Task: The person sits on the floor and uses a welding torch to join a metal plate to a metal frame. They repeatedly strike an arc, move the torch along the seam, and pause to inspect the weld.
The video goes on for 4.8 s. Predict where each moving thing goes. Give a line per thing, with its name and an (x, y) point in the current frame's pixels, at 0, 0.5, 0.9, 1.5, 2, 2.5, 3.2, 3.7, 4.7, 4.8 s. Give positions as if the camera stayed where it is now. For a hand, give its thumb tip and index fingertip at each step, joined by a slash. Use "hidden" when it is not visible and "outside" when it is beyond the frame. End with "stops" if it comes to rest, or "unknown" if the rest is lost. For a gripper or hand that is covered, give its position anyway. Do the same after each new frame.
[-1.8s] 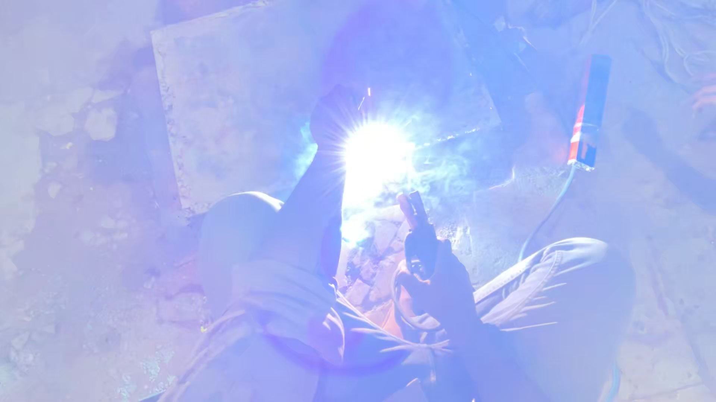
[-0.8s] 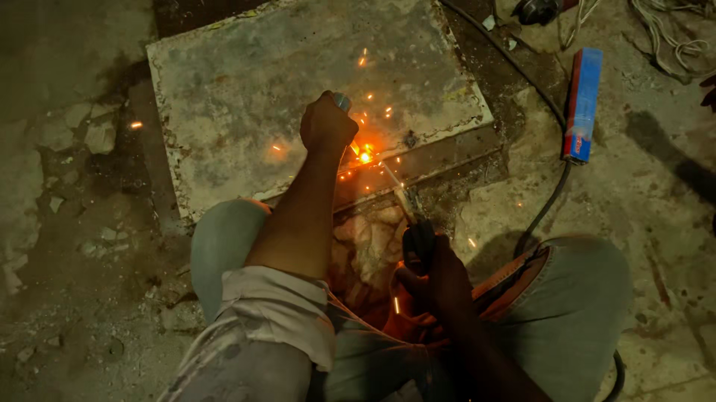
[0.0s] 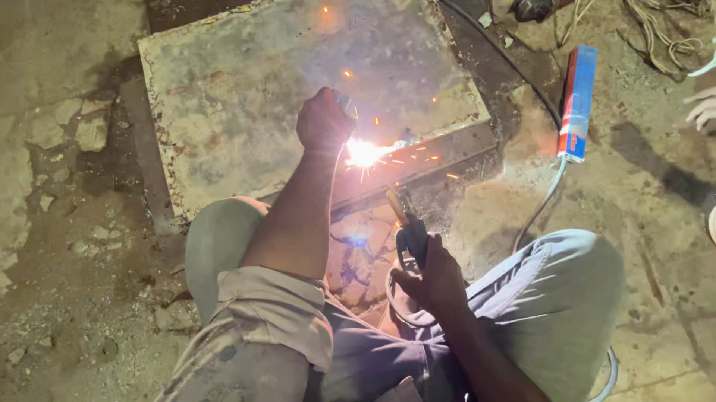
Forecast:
black and orange welding electrode holder: (412, 231) (412, 232) (411, 232) (411, 229) (409, 232) (445, 235) (445, 245) (456, 243) (395, 227) (400, 230)
hammer with blue-grey head: (339, 107) (339, 109) (340, 109) (338, 107) (337, 109) (335, 108) (335, 108) (334, 109) (332, 100) (328, 89)
left hand: (340, 114)/(332, 101) (341, 121)/(333, 102) (342, 122)/(334, 102) (344, 119)/(334, 100) (341, 122)/(333, 101) (340, 122)/(331, 101) (341, 120)/(331, 100) (337, 121)/(326, 100) (335, 115)/(323, 92) (331, 111)/(320, 84)
right hand: (395, 272)/(424, 247) (393, 266)/(420, 244) (394, 268)/(422, 248) (394, 268)/(423, 247) (391, 266)/(422, 242) (424, 239)/(436, 234) (432, 239)/(440, 235) (446, 230)/(445, 225) (415, 247)/(429, 222) (416, 245)/(428, 223)

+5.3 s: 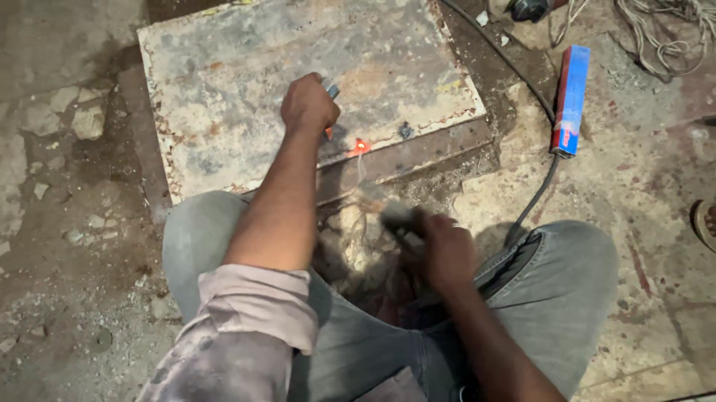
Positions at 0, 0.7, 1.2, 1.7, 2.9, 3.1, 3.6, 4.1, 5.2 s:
black and orange welding electrode holder: (399, 218) (373, 236) (486, 203) (429, 204) (422, 208) (419, 208) (417, 206) (421, 207) (548, 168)
hammer with blue-grey head: (330, 98) (315, 74) (312, 61) (334, 106) (341, 100) (341, 101) (340, 98) (336, 100) (316, 91)
left hand: (324, 114)/(321, 89) (315, 88)/(306, 59) (311, 83)/(305, 53) (332, 118)/(330, 99) (344, 105)/(346, 102) (343, 109)/(341, 99) (340, 105)/(335, 95) (336, 112)/(328, 92) (334, 100)/(311, 85)
right hand: (412, 238)/(425, 228) (402, 237)/(416, 236) (476, 206)/(469, 211) (413, 234)/(443, 214) (408, 249)/(435, 219) (407, 249)/(434, 215) (404, 246)/(430, 215) (407, 241)/(436, 211) (562, 139)/(545, 153)

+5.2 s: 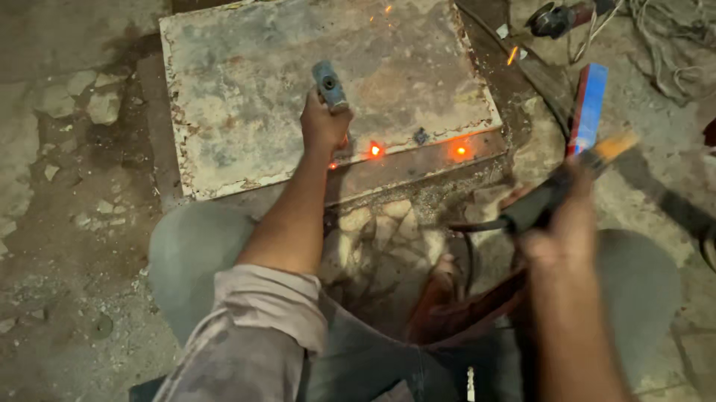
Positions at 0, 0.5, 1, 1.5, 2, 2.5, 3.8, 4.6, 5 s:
black and orange welding electrode holder: (559, 188) (559, 130) (589, 117) (585, 132) (585, 133) (572, 126) (416, 205) (432, 203) (444, 200)
hammer with blue-grey head: (330, 95) (340, 125) (355, 131) (355, 45) (345, 60) (366, 166) (310, 135) (305, 121) (296, 118)
left hand: (347, 106)/(325, 89) (359, 124)/(351, 125) (362, 141)/(362, 145) (368, 83)/(362, 77) (356, 93)/(353, 97) (369, 173)/(360, 191) (330, 113)/(319, 116) (299, 105)/(301, 101) (283, 109)/(287, 97)
right hand: (575, 160)/(557, 173) (550, 124)/(549, 134) (586, 115)/(569, 126) (597, 120)/(579, 131) (600, 119)/(577, 133) (575, 121)/(559, 131) (403, 243)/(432, 222) (418, 238)/(444, 220) (421, 225)/(443, 215)

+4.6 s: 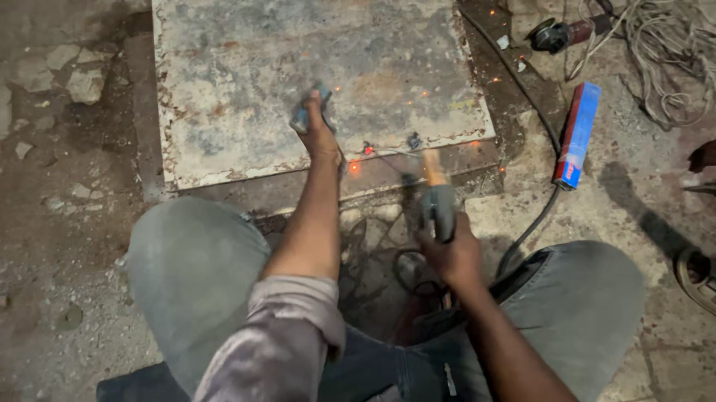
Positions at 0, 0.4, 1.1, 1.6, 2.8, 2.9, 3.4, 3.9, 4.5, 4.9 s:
black and orange welding electrode holder: (437, 203) (451, 201) (429, 211) (458, 213) (426, 205) stops
hammer with blue-grey head: (314, 113) (305, 110) (308, 109) (305, 109) (333, 109) (332, 106) (333, 106) (340, 108) stops
left hand: (311, 96)/(312, 92) (294, 99)/(297, 87) (296, 98)/(306, 91) (292, 95)/(300, 91) (329, 96)/(335, 101) (329, 95)/(332, 100) (331, 96)/(329, 97) (339, 97)/(340, 104) stops
right hand: (422, 238)/(448, 222) (427, 224)/(448, 216) (406, 241)/(436, 222) (447, 208)/(439, 224) (406, 235)/(437, 219) (406, 237)/(437, 221) (405, 233)/(433, 217) (401, 237)/(432, 223) (403, 237)/(434, 220) (404, 234)/(436, 217)

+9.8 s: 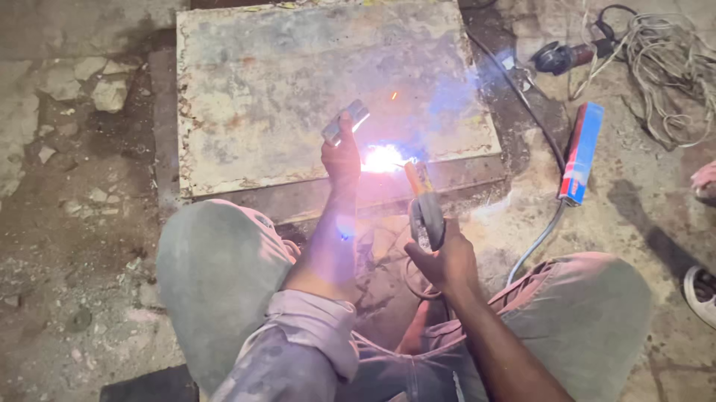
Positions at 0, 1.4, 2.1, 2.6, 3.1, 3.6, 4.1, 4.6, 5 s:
black and orange welding electrode holder: (427, 210) (488, 189) (511, 186) (526, 188) (521, 184) (532, 183) (531, 188) (435, 195) (433, 198)
hammer with blue-grey head: (346, 126) (350, 67) (363, 74) (386, 168) (359, 129) (354, 43) (372, 163) (301, 88) (316, 120)
left hand: (347, 116)/(351, 131) (364, 89)/(360, 85) (368, 110)/(370, 115) (388, 172)/(384, 189) (378, 138)/(377, 148) (361, 71)/(370, 81) (371, 165)/(367, 183) (305, 63)/(309, 72) (315, 99)/(316, 92)
right hand: (408, 243)/(435, 225) (456, 206)/(483, 208) (484, 199)/(499, 203) (498, 196)/(507, 204) (498, 196)/(505, 202) (508, 196)/(514, 200) (500, 196)/(508, 201) (418, 226)/(444, 215) (414, 233)/(447, 214)

